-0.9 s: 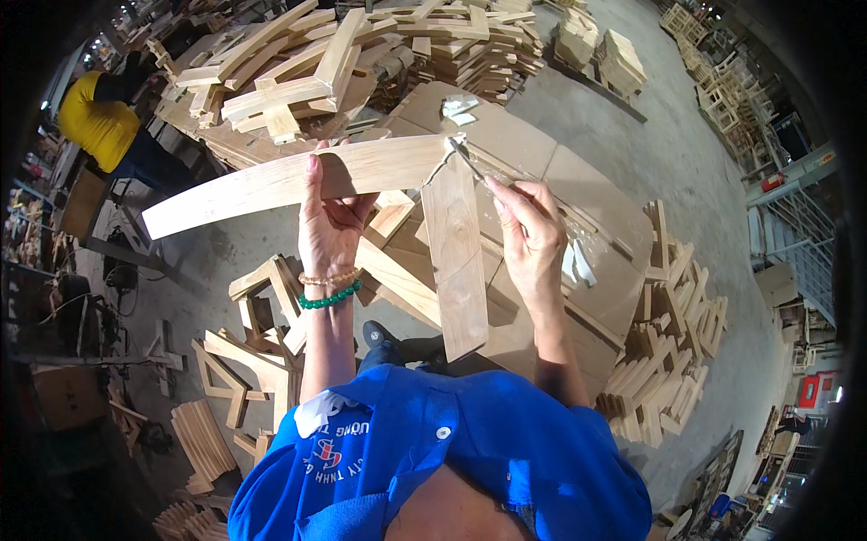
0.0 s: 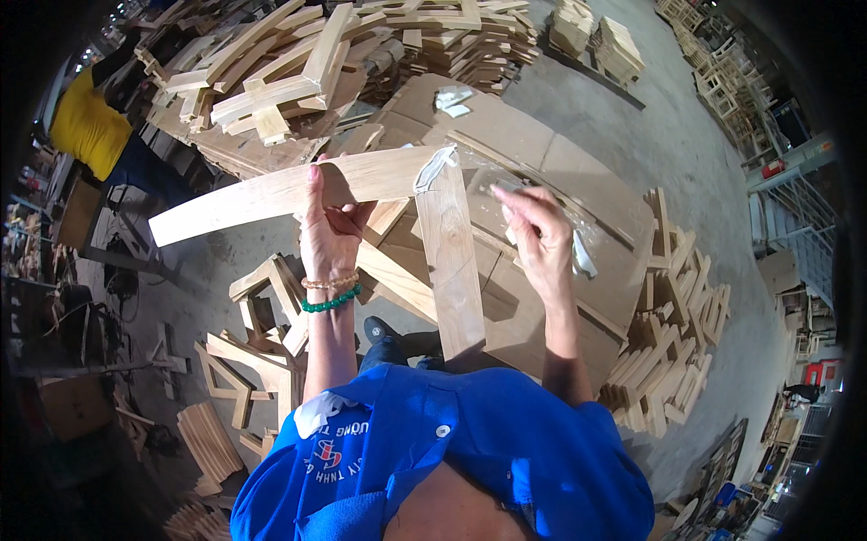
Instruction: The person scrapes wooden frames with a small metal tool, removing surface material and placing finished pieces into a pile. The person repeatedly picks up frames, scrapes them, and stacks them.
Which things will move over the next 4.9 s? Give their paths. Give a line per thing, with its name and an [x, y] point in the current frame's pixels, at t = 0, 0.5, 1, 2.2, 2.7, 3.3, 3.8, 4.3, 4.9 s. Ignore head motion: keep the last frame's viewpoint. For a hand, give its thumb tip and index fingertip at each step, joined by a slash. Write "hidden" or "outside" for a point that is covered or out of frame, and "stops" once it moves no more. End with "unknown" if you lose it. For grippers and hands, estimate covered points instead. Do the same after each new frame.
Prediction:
L-shaped wooden frame: [406, 173] [413, 173] [407, 252] [455, 232] [516, 225] [601, 265] [604, 255] [602, 248] [600, 248]
small metal scraping tool: [493, 187] [442, 240] [581, 251] hidden [565, 342] [596, 330] hidden hidden hidden
L-shaped wooden frame: [320, 62] [320, 62] [320, 62] [320, 62] [320, 62] [320, 62] [320, 62] [320, 62] [330, 37]
left hand: [311, 173]/[325, 159] [309, 169]/[333, 160] [295, 158]/[289, 184] [538, 330]/[506, 292] [581, 310]/[583, 285] unknown
right hand: [508, 210]/[499, 189] [492, 262]/[483, 242] [585, 274]/[573, 259] [583, 344]/[581, 335] [560, 349]/[561, 339] [600, 321]/[595, 327] [606, 302]/[604, 307] [581, 293]/[579, 295] [559, 337]/[564, 338]

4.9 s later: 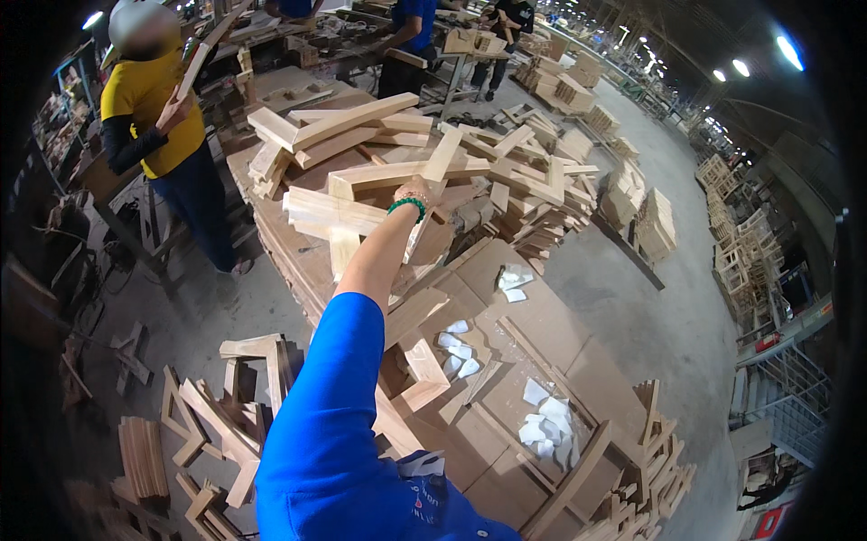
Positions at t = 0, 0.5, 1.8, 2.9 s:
L-shaped wooden frame: [593, 453] [592, 452] [620, 534] [620, 534]
small metal scraping tool: hidden hidden [532, 505] [624, 485]
L-shaped wooden frame: [433, 170] [440, 139] [478, 478] [592, 436]
left hand: [442, 203]/[417, 183] [446, 167]/[428, 155] [395, 409]/[494, 398] [541, 411]/[548, 406]
right hand: [535, 522]/[538, 521] [523, 528]/[523, 528] [557, 523]/[558, 518] [615, 511]/[630, 500]

